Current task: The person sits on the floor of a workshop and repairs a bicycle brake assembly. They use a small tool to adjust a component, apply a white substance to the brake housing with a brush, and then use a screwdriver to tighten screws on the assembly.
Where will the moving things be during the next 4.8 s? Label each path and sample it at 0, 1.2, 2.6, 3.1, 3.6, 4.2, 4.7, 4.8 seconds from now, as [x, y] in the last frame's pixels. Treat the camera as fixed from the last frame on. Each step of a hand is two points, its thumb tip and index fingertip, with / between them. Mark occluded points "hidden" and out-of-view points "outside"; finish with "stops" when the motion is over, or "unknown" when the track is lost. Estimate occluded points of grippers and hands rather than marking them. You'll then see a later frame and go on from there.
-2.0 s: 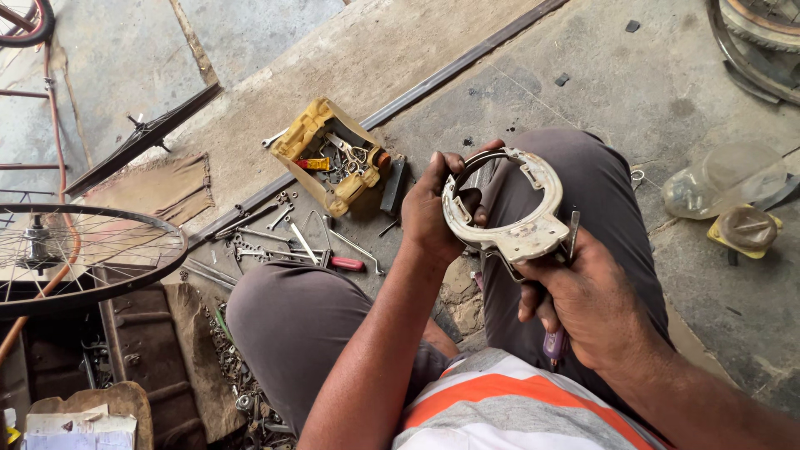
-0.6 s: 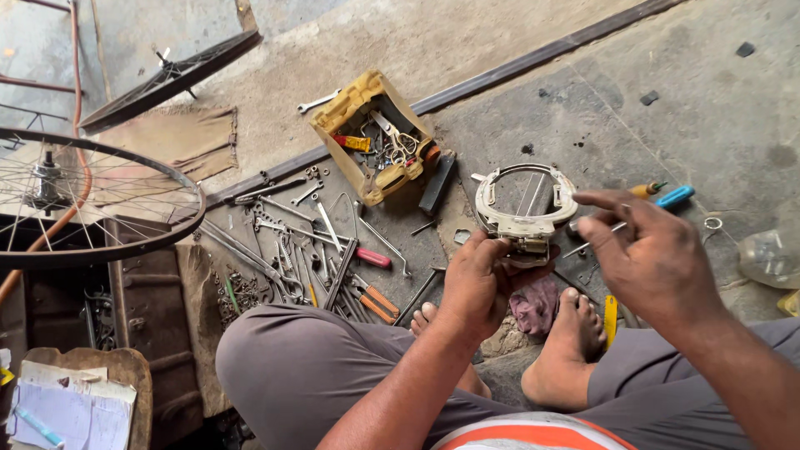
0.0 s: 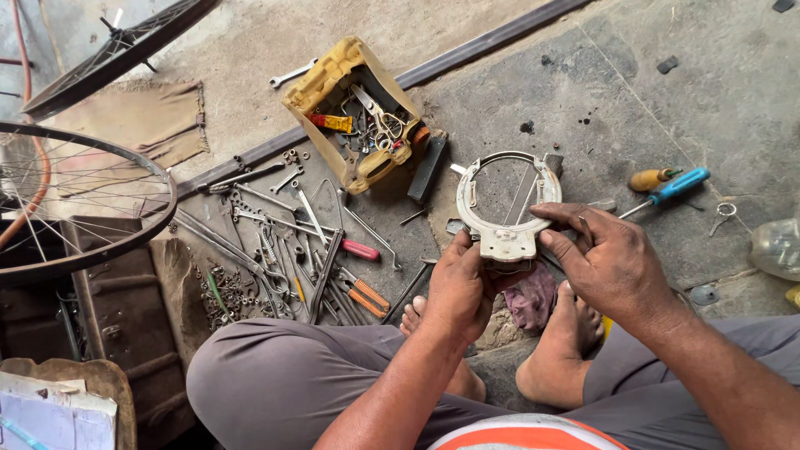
white metal ring-shaped brake assembly: [508, 206] [479, 218] [486, 204] [474, 200] stops
purple-handled screwdriver: hidden [631, 229] [686, 244] stops
pink-purple rag: [530, 295] [530, 295] [544, 284] [505, 240] [512, 261] [525, 230] [525, 261] [511, 283]
left hand: [491, 240]/[503, 220] [478, 246]/[482, 232] [469, 218]/[472, 222] [476, 209]/[511, 198] [453, 205]/[489, 197] [443, 211]/[561, 205] [462, 220]/[543, 209] [445, 224]/[495, 208]
right hand: [543, 235]/[540, 210] [643, 240]/[644, 232] [565, 298]/[551, 277] [511, 257]/[510, 223] [511, 224]/[500, 206] [535, 255]/[527, 218] [523, 297]/[511, 265] [527, 313]/[519, 292]

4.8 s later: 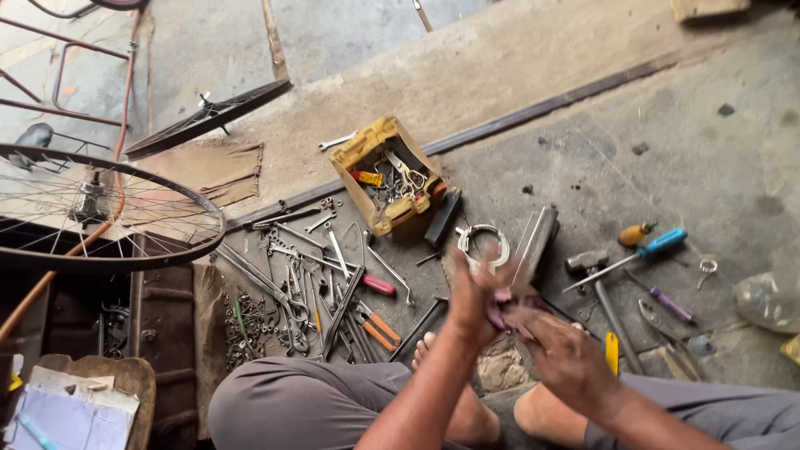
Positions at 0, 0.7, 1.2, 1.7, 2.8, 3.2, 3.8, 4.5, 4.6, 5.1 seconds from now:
white metal ring-shaped brake assembly: [482, 246] [484, 256] [521, 237] [554, 271] [560, 317] [560, 331] [523, 294] [526, 306] [529, 302] [543, 311]
pink-purple rag: [505, 309] [551, 342] [596, 259] [570, 331] [673, 288] [624, 306] [532, 345] [602, 331] [650, 313] [609, 366]
left hand: [451, 259]/[495, 253] [471, 281]/[459, 276] [493, 254]/[497, 252] [513, 283]/[516, 275] [521, 298]/[522, 303] [521, 302]/[526, 303] [484, 284]/[488, 286] [486, 285]/[491, 290] [490, 288]/[492, 287] [489, 282]/[501, 292]
right hand: [518, 335]/[512, 318] [546, 346]/[549, 330] [598, 263]/[606, 241] [567, 360]/[539, 332] [645, 280]/[659, 273] [608, 319]/[602, 294] [530, 365]/[520, 340] [610, 355]/[597, 327] [664, 334]/[657, 308] [580, 296]/[570, 295]

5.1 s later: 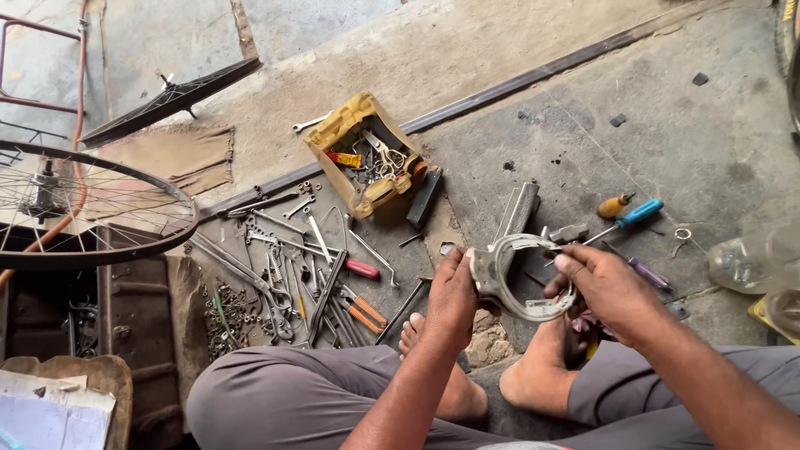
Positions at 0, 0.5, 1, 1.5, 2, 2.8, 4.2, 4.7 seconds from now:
white metal ring-shaped brake assembly: [525, 276] [536, 273] [538, 275] [546, 277] [552, 269] [548, 285] [513, 233] [503, 233]
metal pliers: [654, 300] [654, 300] [654, 300] [654, 300] hidden hidden [617, 271] [589, 299]
left hand: [470, 250]/[482, 260] [486, 253]/[505, 256] [493, 257]/[508, 261] [510, 263]/[512, 260] [510, 269]/[515, 259] [508, 271]/[539, 263] [467, 250]/[499, 224] [468, 251]/[474, 218]
right hand: [560, 258]/[550, 258] [566, 261]/[547, 262] [563, 264]/[547, 268] [550, 274]/[539, 280] [586, 242]/[581, 236] [581, 268]/[580, 242] [622, 278]/[622, 271] [578, 321]/[583, 307]

